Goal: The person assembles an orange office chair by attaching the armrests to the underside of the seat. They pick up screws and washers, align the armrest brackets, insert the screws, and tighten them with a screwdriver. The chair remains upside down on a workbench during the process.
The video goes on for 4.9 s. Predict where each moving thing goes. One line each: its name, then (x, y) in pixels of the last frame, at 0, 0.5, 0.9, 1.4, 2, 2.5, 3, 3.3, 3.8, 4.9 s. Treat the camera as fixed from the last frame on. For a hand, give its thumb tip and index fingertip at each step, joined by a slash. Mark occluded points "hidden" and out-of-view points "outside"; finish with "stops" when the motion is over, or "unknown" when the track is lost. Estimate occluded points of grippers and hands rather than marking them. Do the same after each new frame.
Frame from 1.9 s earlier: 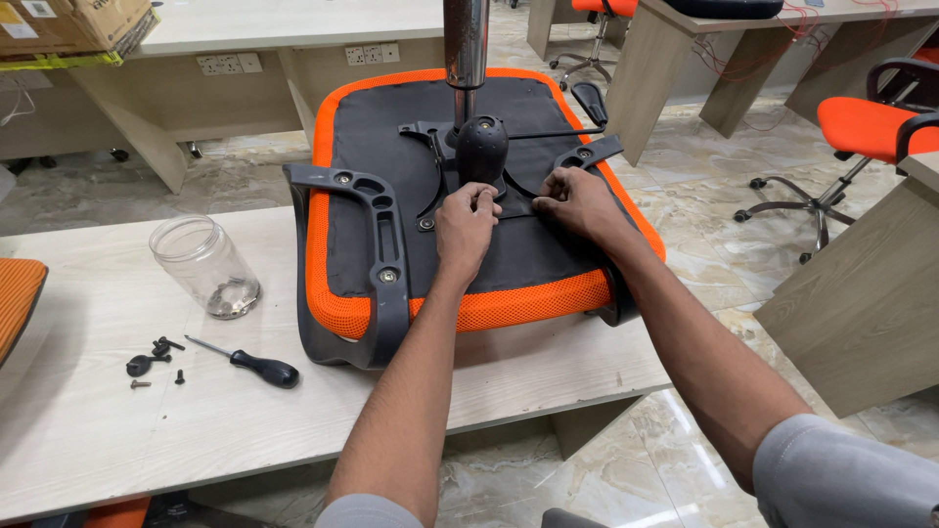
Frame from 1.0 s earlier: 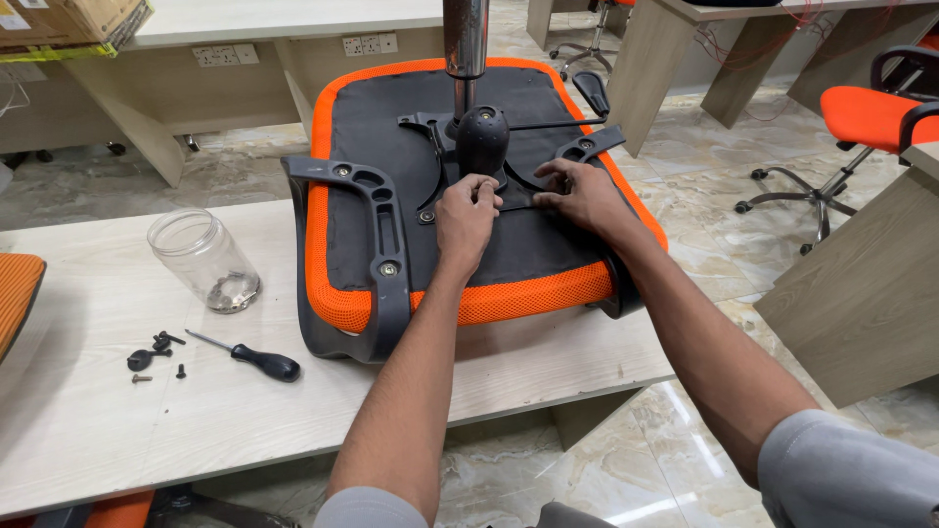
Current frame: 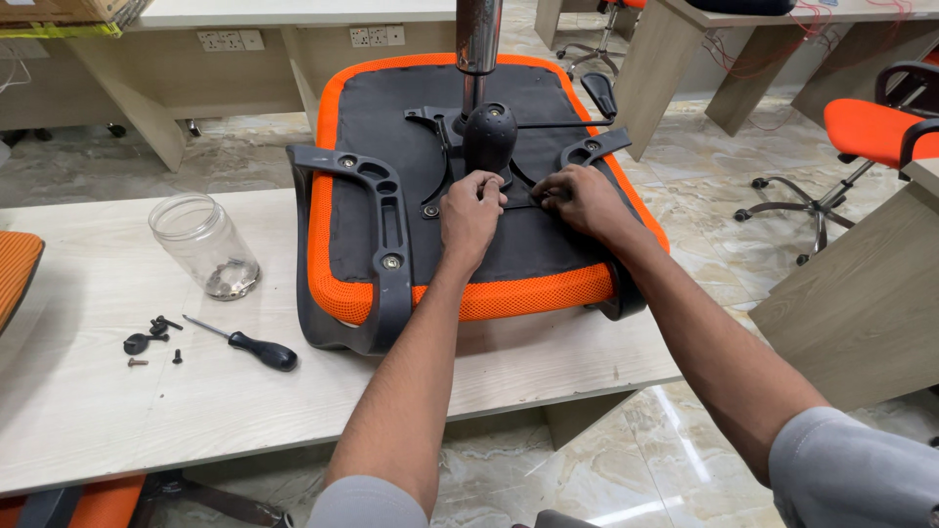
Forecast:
black-handled screwdriver: (244, 342) (244, 342) (244, 342) (244, 342) (244, 342) (244, 342) (238, 344) (237, 341) (202, 341) (654, 114)
long black screw: (170, 323) (170, 323) (170, 323) (170, 323) (170, 323) (170, 323) (173, 322) (181, 301) stops
left hand: (494, 180)/(502, 182) (494, 182)/(502, 184) (495, 184)/(503, 185) (490, 193)/(497, 191) (248, 275)/(251, 269) (295, 368)/(267, 338) (308, 365)/(279, 331) (288, 352)/(267, 337) (228, 320)/(208, 326) (593, 216)/(591, 204)
right hand: (543, 208)/(535, 192) (548, 199)/(542, 190) (540, 205)/(541, 191) (528, 189)/(529, 179) (261, 294)/(244, 263) (286, 374)/(297, 345) (295, 382)/(305, 359) (290, 386)/(301, 364) (278, 355)/(274, 305) (657, 116)/(622, 98)

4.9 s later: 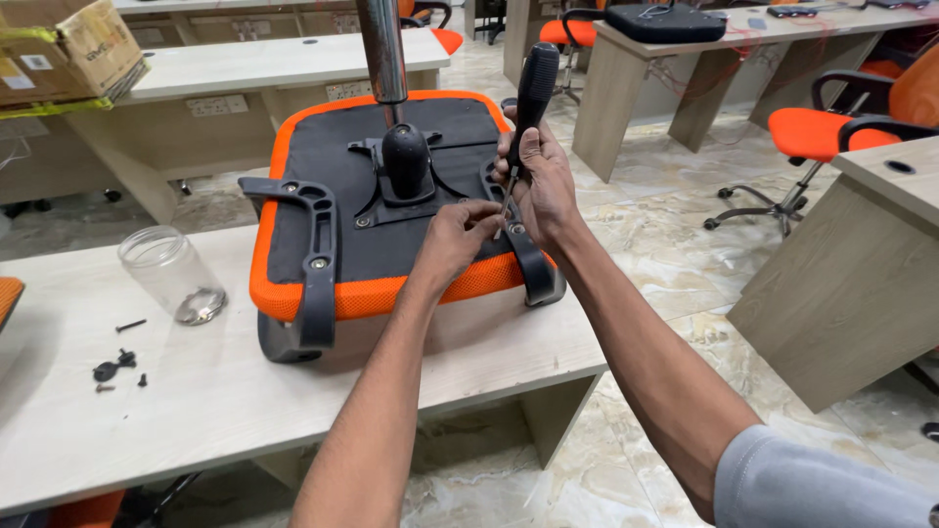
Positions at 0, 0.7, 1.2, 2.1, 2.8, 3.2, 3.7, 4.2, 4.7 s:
black-handled screwdriver: (525, 125) (489, 89) (482, 98) (479, 94) (476, 96) (459, 100) stops
left hand: (502, 218)/(503, 209) (454, 182)/(462, 170) (465, 187)/(469, 173) (479, 180)/(479, 176) (476, 184)/(477, 177) (476, 182)/(477, 183) (474, 182)/(475, 178) (474, 182)/(474, 178) (478, 186)/(478, 185)
right hand: (531, 127)/(508, 115) (485, 87)/(485, 81) (473, 99)/(471, 91) (461, 107)/(464, 100) (472, 90)/(463, 98) (464, 80)/(441, 91) (459, 90)/(444, 94) (458, 87)/(446, 90) (437, 77)/(453, 89)

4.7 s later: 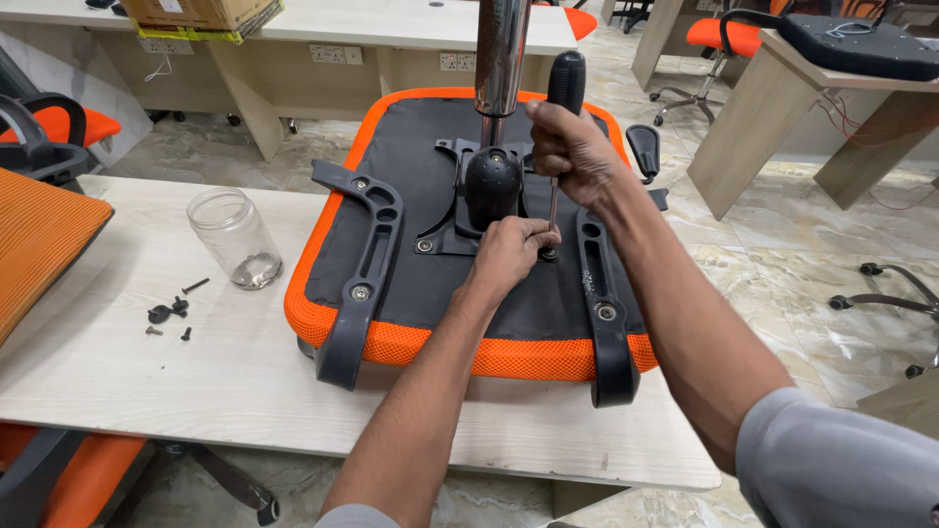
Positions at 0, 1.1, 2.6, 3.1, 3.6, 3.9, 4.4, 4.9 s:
black-handled screwdriver: (559, 139) (557, 145) (564, 142) (576, 136) (562, 142) (577, 133) (569, 140) (557, 141)

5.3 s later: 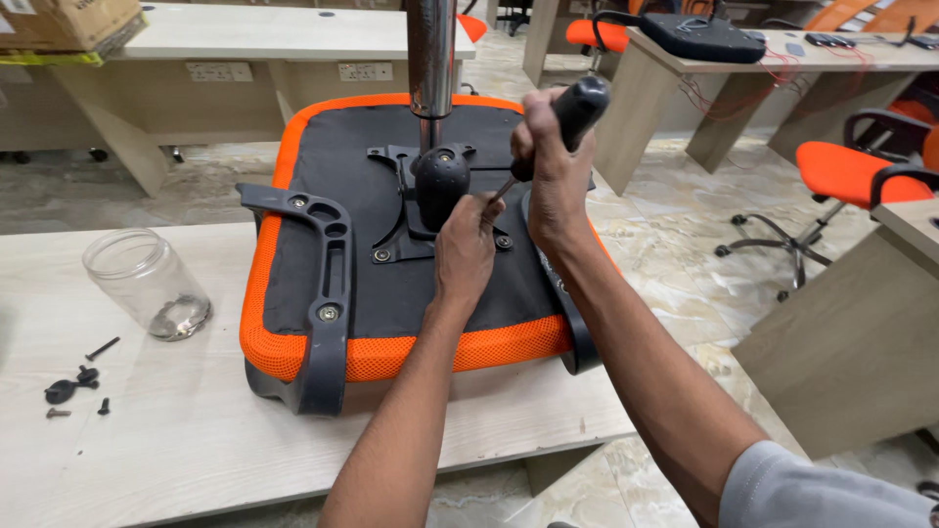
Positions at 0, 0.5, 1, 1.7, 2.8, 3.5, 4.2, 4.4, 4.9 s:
black-handled screwdriver: (540, 151) (578, 270) (300, 422) (168, 456) (151, 422) (116, 447) hidden hidden hidden
black round washer: (60, 392) (60, 392) (60, 392) (60, 392) (46, 400) (281, 447) outside outside (841, 427)
left hand: (498, 206)/(498, 199) (506, 244)/(485, 215) (291, 378)/(255, 335) (145, 477)/(162, 447) (32, 401)/(37, 406) (269, 438)/(296, 450) outside outside (824, 422)/(836, 431)
right hand: (527, 105)/(536, 116) (637, 259)/(669, 259) (326, 454)/(355, 395) (207, 478)/(230, 458) (177, 460)/(207, 416) (258, 473)/(276, 442) outside outside (858, 444)/(864, 420)

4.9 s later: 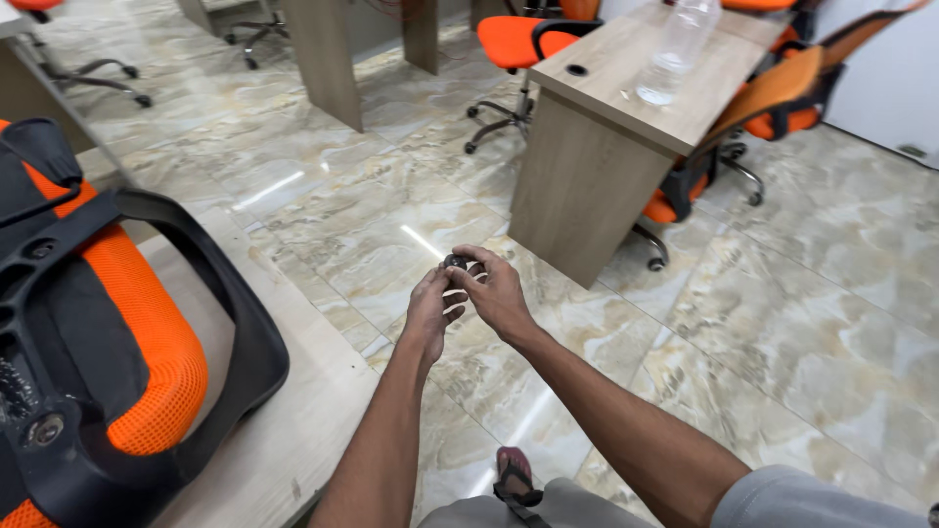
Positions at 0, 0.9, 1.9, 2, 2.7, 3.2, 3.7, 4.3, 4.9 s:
black round washer: (455, 263) (146, 96) outside outside outside outside outside outside outside
left hand: (442, 266)/(459, 266) (124, 56)/(118, 54) outside outside outside outside outside outside outside
right hand: (451, 272)/(454, 250) (153, 72)/(139, 57) outside outside outside outside outside outside outside

